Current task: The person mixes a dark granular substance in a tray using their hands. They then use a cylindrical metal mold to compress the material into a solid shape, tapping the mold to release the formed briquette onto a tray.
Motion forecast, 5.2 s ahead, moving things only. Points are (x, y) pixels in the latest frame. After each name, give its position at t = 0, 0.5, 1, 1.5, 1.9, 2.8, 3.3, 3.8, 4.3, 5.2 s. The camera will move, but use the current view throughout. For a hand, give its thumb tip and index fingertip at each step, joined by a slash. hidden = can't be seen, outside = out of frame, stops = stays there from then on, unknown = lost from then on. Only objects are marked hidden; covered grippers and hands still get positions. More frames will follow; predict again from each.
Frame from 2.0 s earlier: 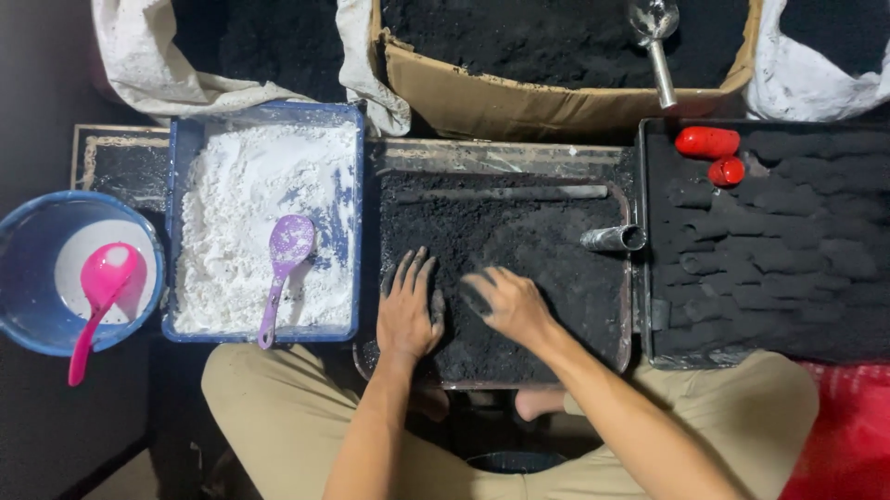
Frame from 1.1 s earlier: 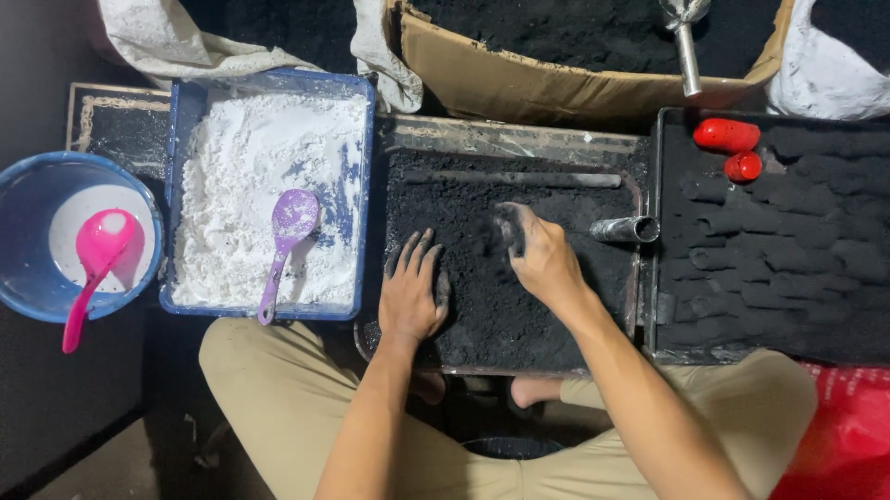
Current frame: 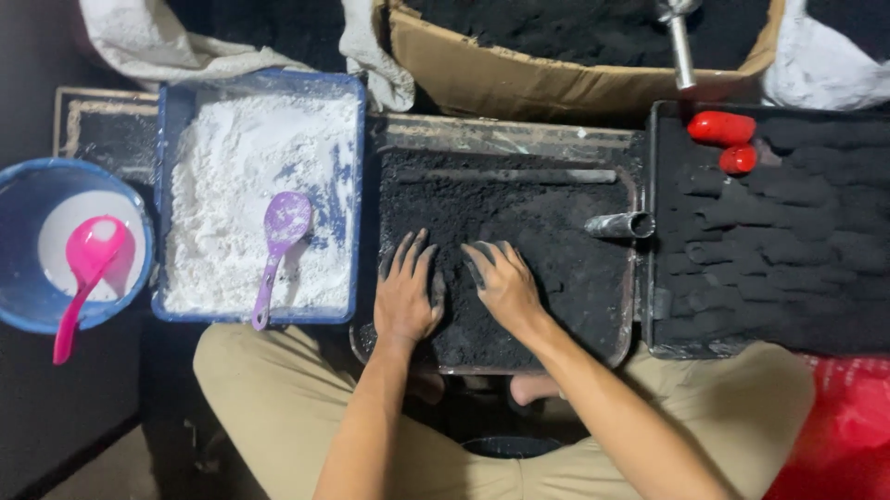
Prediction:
cylindrical metal tube mold: (620, 225) (620, 225) (620, 225) (620, 225) (620, 225) (620, 225) (620, 225) (620, 225) (620, 225) (584, 267)
left hand: (440, 276)/(434, 245) (440, 278)/(434, 246) (439, 278)/(433, 246) (440, 277)/(433, 245) (439, 275)/(434, 246) (444, 277)/(429, 230) (475, 351)/(464, 262) (453, 290)/(454, 266) (451, 285)/(457, 263) (474, 282)/(456, 252)
right hand: (478, 267)/(465, 248) (489, 227)/(476, 223) (489, 218)/(488, 211) (499, 235)/(492, 229) (495, 228)/(482, 208) (458, 309)/(474, 247) (484, 304)/(486, 256) (540, 366)/(562, 300) (510, 330)/(528, 282) (572, 283)/(585, 265)

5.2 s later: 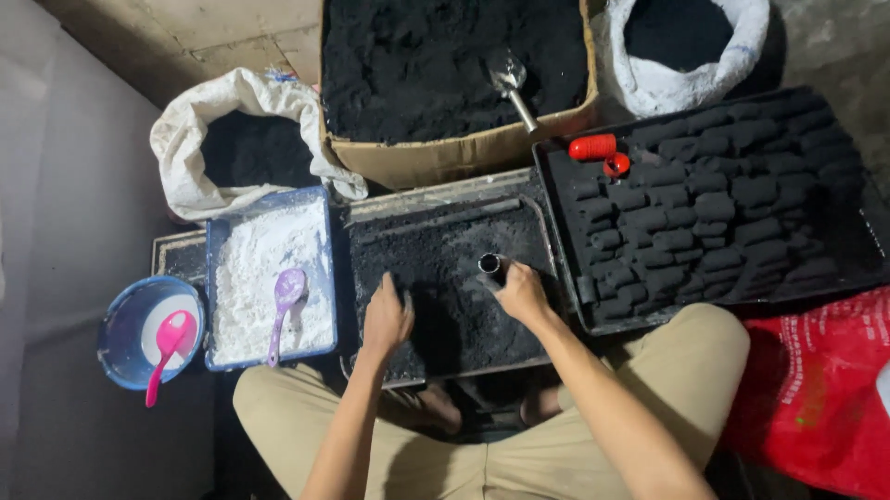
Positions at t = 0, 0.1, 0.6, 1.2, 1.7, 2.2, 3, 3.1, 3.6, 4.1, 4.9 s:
cylindrical metal tube mold: (492, 269) (479, 285) stops
left hand: (407, 295)/(392, 277) (410, 299)/(401, 267) (452, 321)/(437, 263) (428, 294)/(420, 269) (469, 257)/(466, 248) (473, 263)/(472, 249) (464, 331)/(442, 269) (466, 319)/(449, 267) (438, 304)/(433, 273) (469, 303)/(469, 261) (476, 288)/(471, 263)
right hand: (491, 284)/(498, 269) (467, 298)/(477, 284) (470, 297)/(483, 276) (469, 299)/(484, 276) (475, 299)/(485, 276) (472, 296)/(482, 272) (470, 297)/(480, 278) (473, 297)/(481, 277) (475, 300)/(483, 280) (473, 301)/(491, 281) (467, 286)/(474, 274)

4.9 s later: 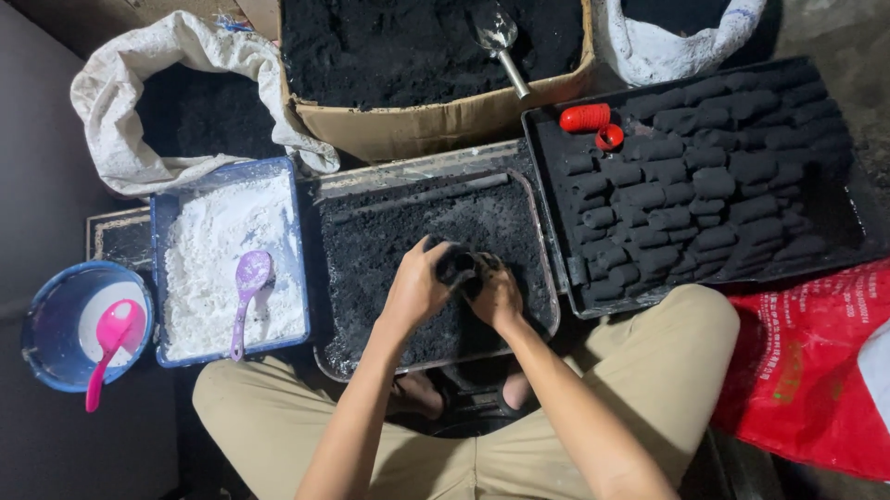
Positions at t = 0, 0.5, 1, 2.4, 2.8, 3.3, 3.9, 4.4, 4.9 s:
long dark tamping rod: (420, 196) (420, 196) (420, 196) (420, 196) (420, 196) (418, 204) (471, 207) (528, 146) (515, 195)
left hand: (469, 275)/(463, 247) (458, 311)/(452, 254) (419, 290)/(416, 256) (466, 289)/(460, 256) stops
right hand: (456, 272)/(462, 258) (458, 281)/(468, 260) (461, 281)/(468, 264) (472, 300)/(475, 269) (449, 210)/(439, 184) (452, 202)/(446, 191) (475, 211)/(460, 208) (491, 152)/(489, 160) (509, 177)/(515, 184)

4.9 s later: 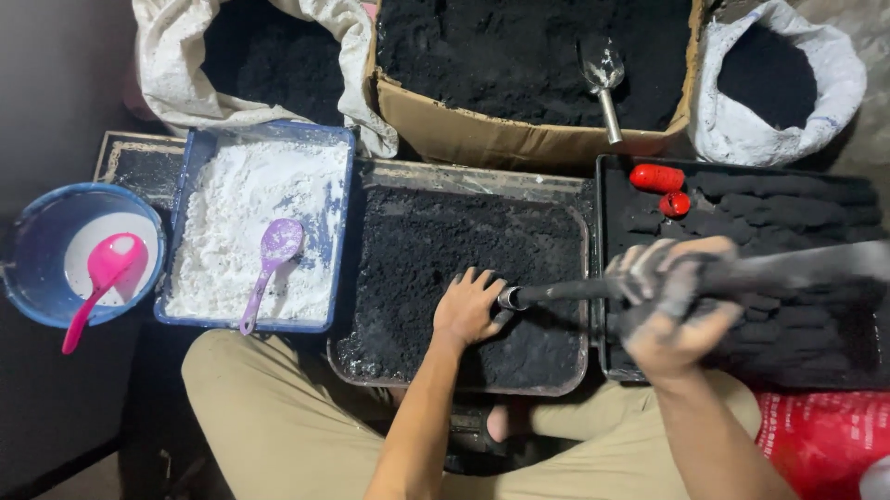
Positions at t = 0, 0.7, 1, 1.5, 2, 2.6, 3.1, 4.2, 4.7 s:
long dark tamping rod: (681, 281) (592, 293) (597, 313) (575, 299) (549, 298) (605, 284) (591, 319) (589, 308) (577, 299)
left hand: (503, 316)/(502, 286) (502, 318)/(501, 287) (499, 320)/(499, 285) (502, 320)/(501, 288) (524, 319)/(515, 292) (529, 311)/(527, 303) (525, 316)/(529, 311) (522, 309)/(521, 309) (519, 310)/(523, 310)
right hand: (683, 260)/(675, 265) (559, 271)/(556, 295) (560, 286)/(556, 311) (547, 260)/(563, 307) (534, 262)/(545, 277) (585, 259)/(582, 280) (570, 292)/(569, 334) (604, 280)/(565, 315) (564, 271)/(545, 282)

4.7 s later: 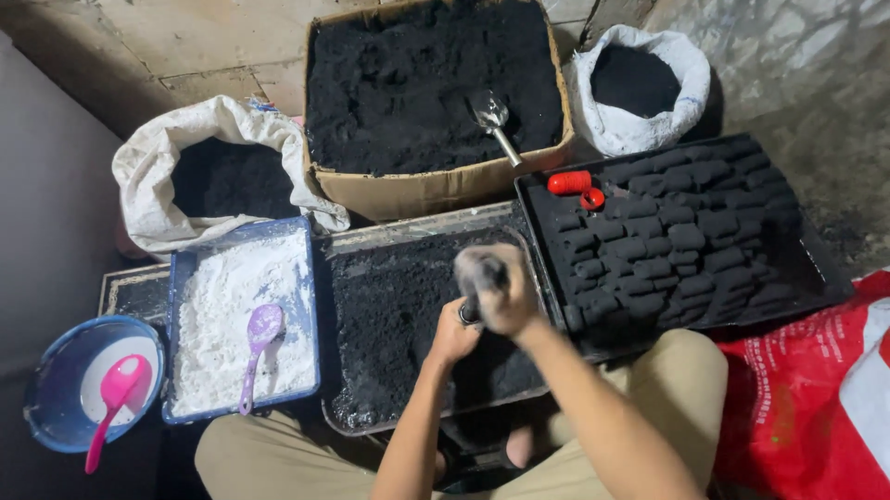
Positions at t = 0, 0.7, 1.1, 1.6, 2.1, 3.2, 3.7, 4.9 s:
long dark tamping rod: (484, 285) (492, 279) (490, 281) (481, 283) (493, 268) (490, 270) (488, 267) (495, 288)
right hand: (460, 263)/(455, 278) (463, 270)/(464, 264) (456, 284)/(461, 279) (449, 284)/(453, 279) (469, 238)/(489, 220) (470, 243)/(478, 246) (455, 245)/(459, 252) (476, 291)/(478, 276)

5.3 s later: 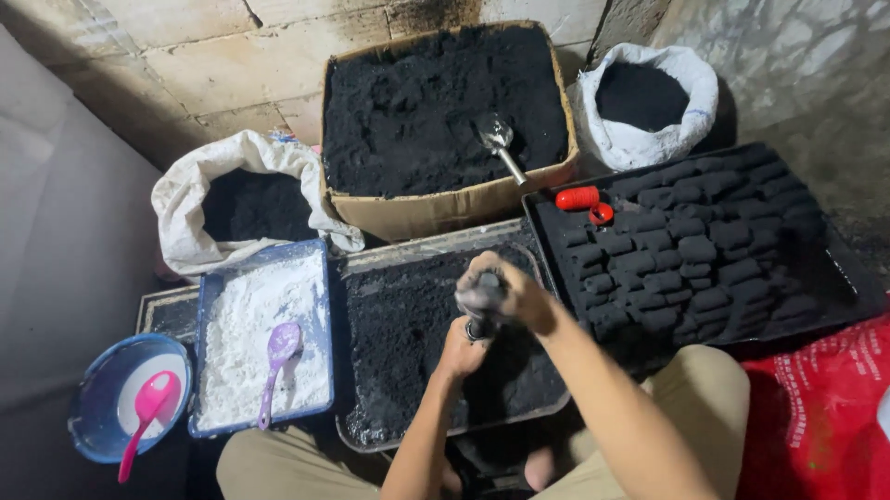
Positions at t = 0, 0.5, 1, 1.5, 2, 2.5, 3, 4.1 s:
right hand: (457, 303)/(461, 301) (449, 258)/(460, 269) (444, 275)/(465, 272) (445, 276)/(467, 269) (436, 284)/(461, 307) (441, 266)/(451, 277) (450, 280)/(474, 317) (449, 310)/(455, 293)

